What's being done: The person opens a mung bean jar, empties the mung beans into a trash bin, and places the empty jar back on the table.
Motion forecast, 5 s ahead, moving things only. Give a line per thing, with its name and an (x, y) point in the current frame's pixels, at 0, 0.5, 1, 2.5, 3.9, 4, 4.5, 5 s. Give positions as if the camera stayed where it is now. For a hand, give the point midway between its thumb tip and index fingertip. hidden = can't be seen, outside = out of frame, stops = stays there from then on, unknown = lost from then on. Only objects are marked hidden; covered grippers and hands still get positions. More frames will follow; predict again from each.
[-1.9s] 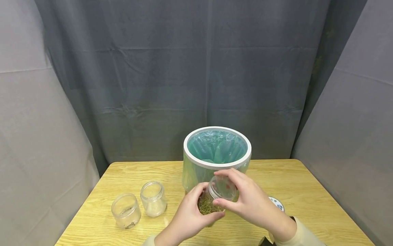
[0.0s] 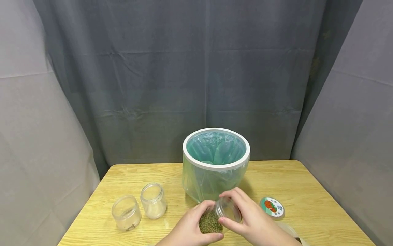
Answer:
clear jar of mung beans: (216, 218) (217, 218) (219, 219) (219, 222) (216, 226) (216, 227) (216, 234) (217, 235)
clear plastic jar lid: (228, 210) (229, 210) (231, 209) (232, 212) (229, 216) (229, 216) (230, 226) (231, 231)
left hand: (228, 217) (228, 218) (227, 221) (227, 225) (225, 228) (224, 228) (227, 230) (227, 234)
right hand: (224, 206) (224, 205) (225, 204) (226, 206) (223, 212) (223, 213) (223, 222) (223, 226)

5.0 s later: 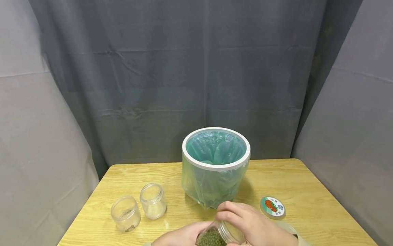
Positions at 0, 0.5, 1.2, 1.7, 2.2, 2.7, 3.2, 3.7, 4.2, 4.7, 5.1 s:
clear jar of mung beans: (217, 236) (215, 221) (214, 217) (213, 222) (214, 224) (211, 216) (211, 216) (211, 221) (211, 222) stops
clear plastic jar lid: (232, 232) (230, 213) (228, 210) (228, 215) (229, 219) (224, 207) (225, 210) (226, 215) (227, 216) (229, 217) (229, 218)
left hand: (227, 235) (223, 223) (221, 218) (219, 222) (220, 223) (218, 218) (218, 217) (218, 222) stops
right hand: (223, 228) (225, 206) (227, 205) (227, 212) (230, 218) (230, 202) (226, 204) (227, 211) (228, 213) (226, 212) (225, 216)

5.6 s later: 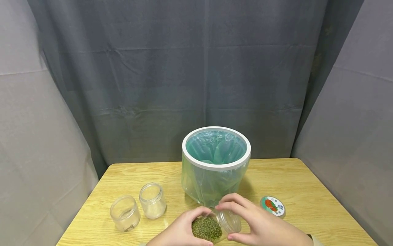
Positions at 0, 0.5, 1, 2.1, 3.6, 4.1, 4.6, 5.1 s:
clear jar of mung beans: (213, 226) (209, 222) (202, 212) (192, 211) (179, 210) (180, 212) stops
clear plastic jar lid: (230, 221) (230, 214) (235, 207) (255, 200) (302, 211) (306, 219) (307, 223) (308, 224)
left hand: (219, 225) (217, 222) (210, 213) (200, 208) (189, 205) (189, 207) stops
right hand: (226, 219) (228, 212) (232, 205) (251, 196) (296, 207) (300, 214) (302, 219) (301, 221)

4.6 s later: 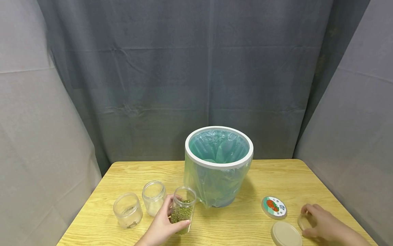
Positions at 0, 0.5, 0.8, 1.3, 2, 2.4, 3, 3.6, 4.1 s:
clear jar of mung beans: (182, 210) (184, 210) (185, 210) (181, 204) (175, 187) (168, 173) (166, 158) (168, 150) hidden
left hand: (192, 206) (193, 206) (193, 204) (190, 200) (182, 182) (175, 170) (173, 155) (174, 148) unknown
right hand: (303, 220) (303, 221) (301, 218) (299, 204) (289, 175) (280, 163) (269, 146) (260, 137) unknown

